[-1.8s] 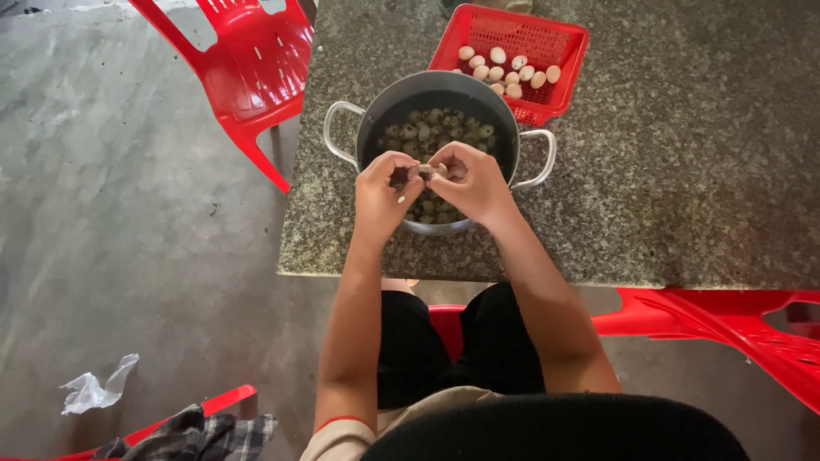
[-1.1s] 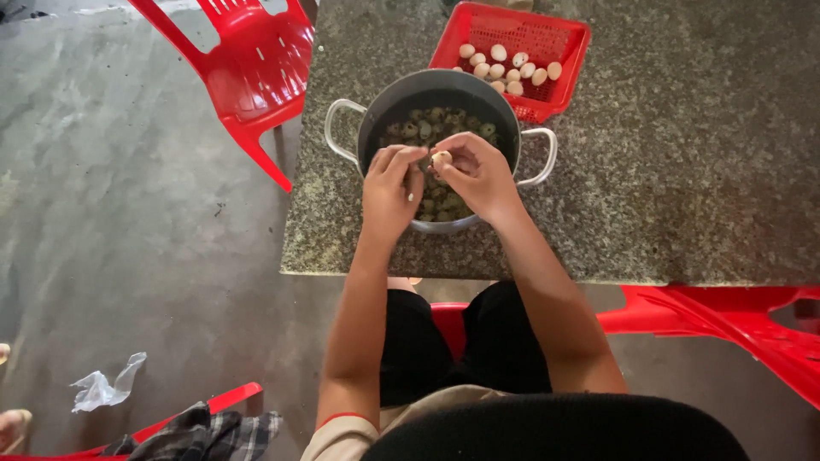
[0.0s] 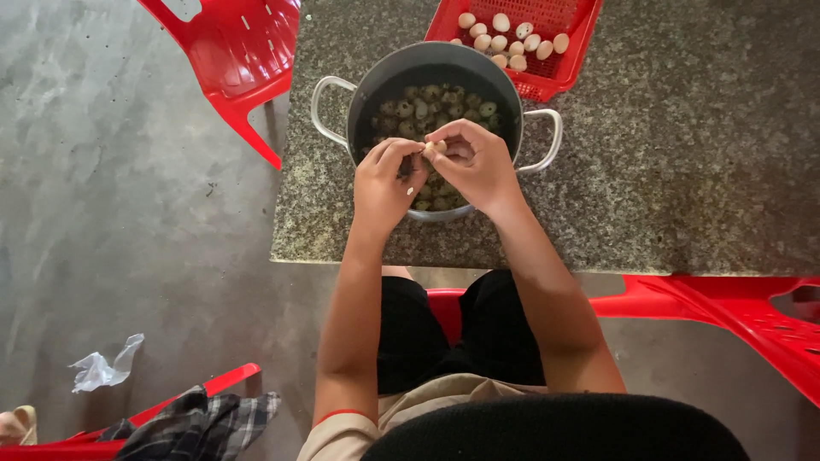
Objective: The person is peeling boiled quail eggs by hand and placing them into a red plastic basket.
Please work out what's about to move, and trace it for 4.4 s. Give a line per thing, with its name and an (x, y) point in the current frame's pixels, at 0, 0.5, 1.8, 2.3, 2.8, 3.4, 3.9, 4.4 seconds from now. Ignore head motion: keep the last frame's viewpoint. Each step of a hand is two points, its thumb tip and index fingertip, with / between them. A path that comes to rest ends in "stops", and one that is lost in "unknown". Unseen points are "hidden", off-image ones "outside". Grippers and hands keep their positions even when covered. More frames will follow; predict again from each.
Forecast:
quail egg: (437, 147) (438, 146) (440, 144) (449, 134) (442, 138) (434, 141) (426, 147) (429, 152)
left hand: (417, 156)/(421, 148) (425, 158)/(429, 146) (424, 155)/(433, 155) (429, 168)/(428, 173) (414, 159)/(414, 137) (422, 166)/(426, 153) (426, 154)/(420, 131) (426, 153)/(424, 146)
right hand: (431, 150)/(429, 136) (435, 149)/(428, 135) (443, 130)/(430, 129) (458, 116)/(445, 113) (440, 183)/(434, 177) (437, 154)/(420, 124) (427, 161)/(420, 115) (424, 170)/(414, 136)

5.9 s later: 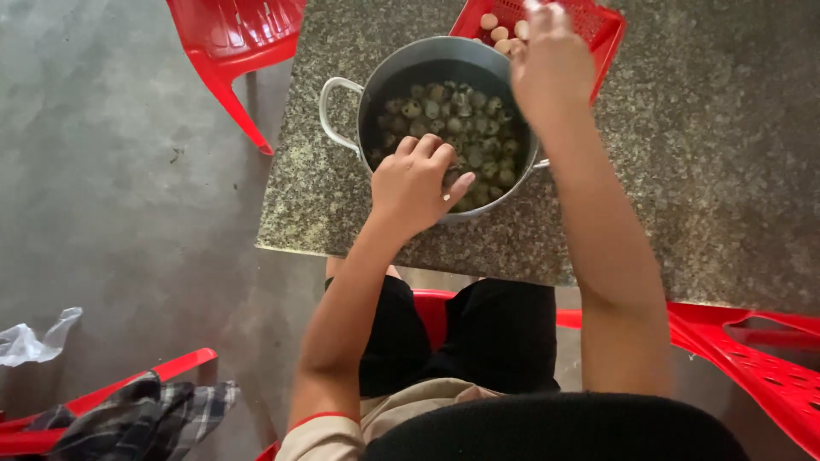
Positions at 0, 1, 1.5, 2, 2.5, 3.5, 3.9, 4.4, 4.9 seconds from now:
quail egg: hidden hidden (478, 162) (460, 159) (441, 155) (463, 151) stops
left hand: (469, 176)/(446, 168) (461, 189)/(446, 166) (455, 175)/(446, 166) (460, 179)/(448, 158) (448, 172)/(437, 153) (459, 165)/(459, 156) (450, 156)/(460, 150) (448, 151)/(448, 150) (447, 162)/(450, 154)
right hand: (521, 48)/(533, 3) (472, 201)/(476, 201) (453, 175)/(482, 179) (468, 133)/(496, 164) (451, 152)/(437, 135) (463, 157)/(465, 152) (465, 152)/(459, 129) (461, 157)/(460, 140) (459, 160)/(462, 151)

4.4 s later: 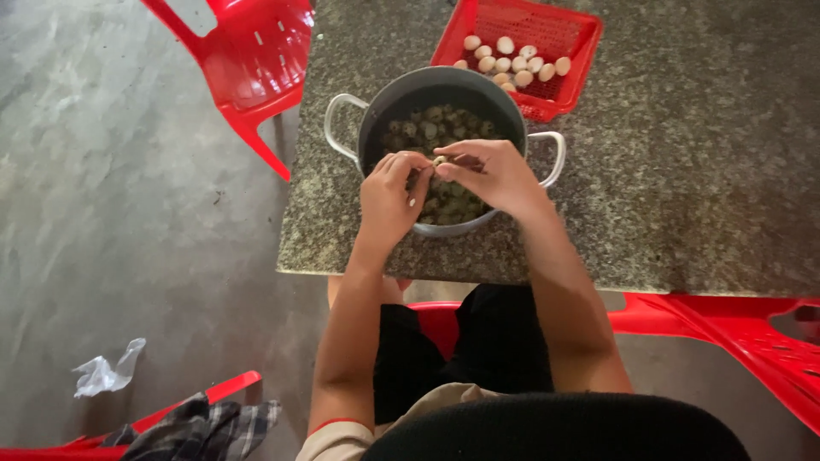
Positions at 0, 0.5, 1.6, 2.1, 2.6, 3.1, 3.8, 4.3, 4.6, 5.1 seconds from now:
quail egg: (439, 161) (441, 166) (435, 172) (435, 173) (438, 172) (436, 181) (437, 171) (445, 171) stops
left hand: (429, 166)/(427, 166) (431, 177)/(431, 169) (426, 179)/(422, 184) (429, 178)/(433, 159) (431, 176)/(436, 174) (424, 173)/(425, 180) (429, 176)/(430, 173) (440, 179)/(434, 171) (436, 179)/(439, 176) (447, 187)/(436, 157)
right hand: (439, 171)/(438, 156) (439, 174)/(443, 165) (435, 169)/(436, 169) (440, 169)/(429, 164) (441, 172)/(428, 146) (436, 188)/(436, 180) (443, 176)/(435, 168) (442, 180)/(433, 162) (449, 179)/(446, 162) (454, 166)/(441, 164)

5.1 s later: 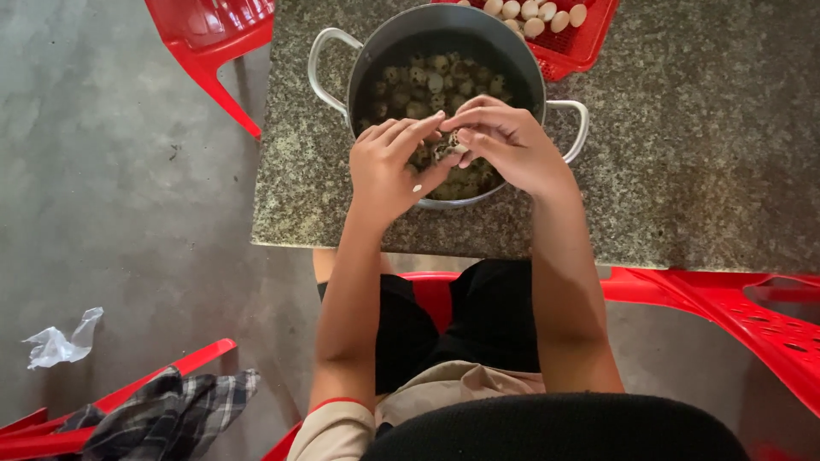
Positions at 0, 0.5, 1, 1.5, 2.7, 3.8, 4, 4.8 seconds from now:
left hand: (455, 155)/(445, 118) (457, 156)/(449, 122) (437, 150)/(447, 126) (441, 150)/(452, 134) (432, 137)/(441, 130) (434, 144)/(444, 142) (420, 137)/(432, 139) (434, 139)/(439, 129)
right hand: (467, 129)/(450, 126) (455, 140)/(456, 121) (451, 143)/(454, 127) (452, 142)/(456, 112) (454, 131)/(448, 127) (447, 157)/(437, 141) (453, 151)/(447, 144) (449, 153)/(439, 148)

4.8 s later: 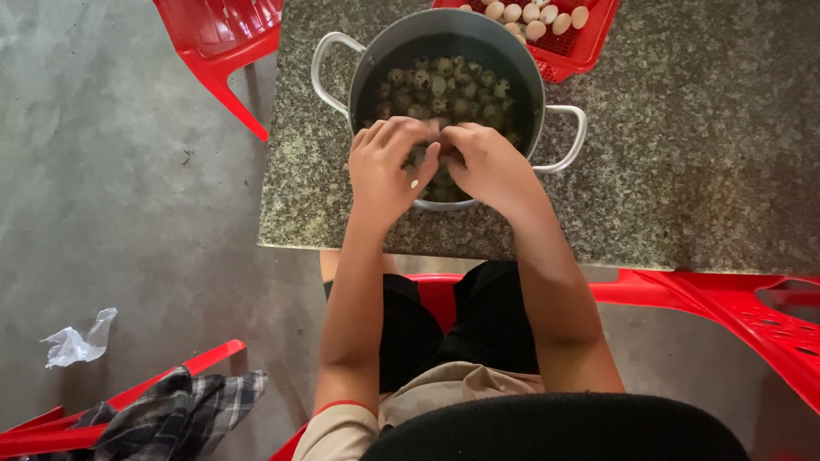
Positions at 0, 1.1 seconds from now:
left hand: (432, 140)/(437, 130) (352, 371)/(350, 346)
right hand: (449, 155)/(439, 150) (552, 370)/(566, 333)

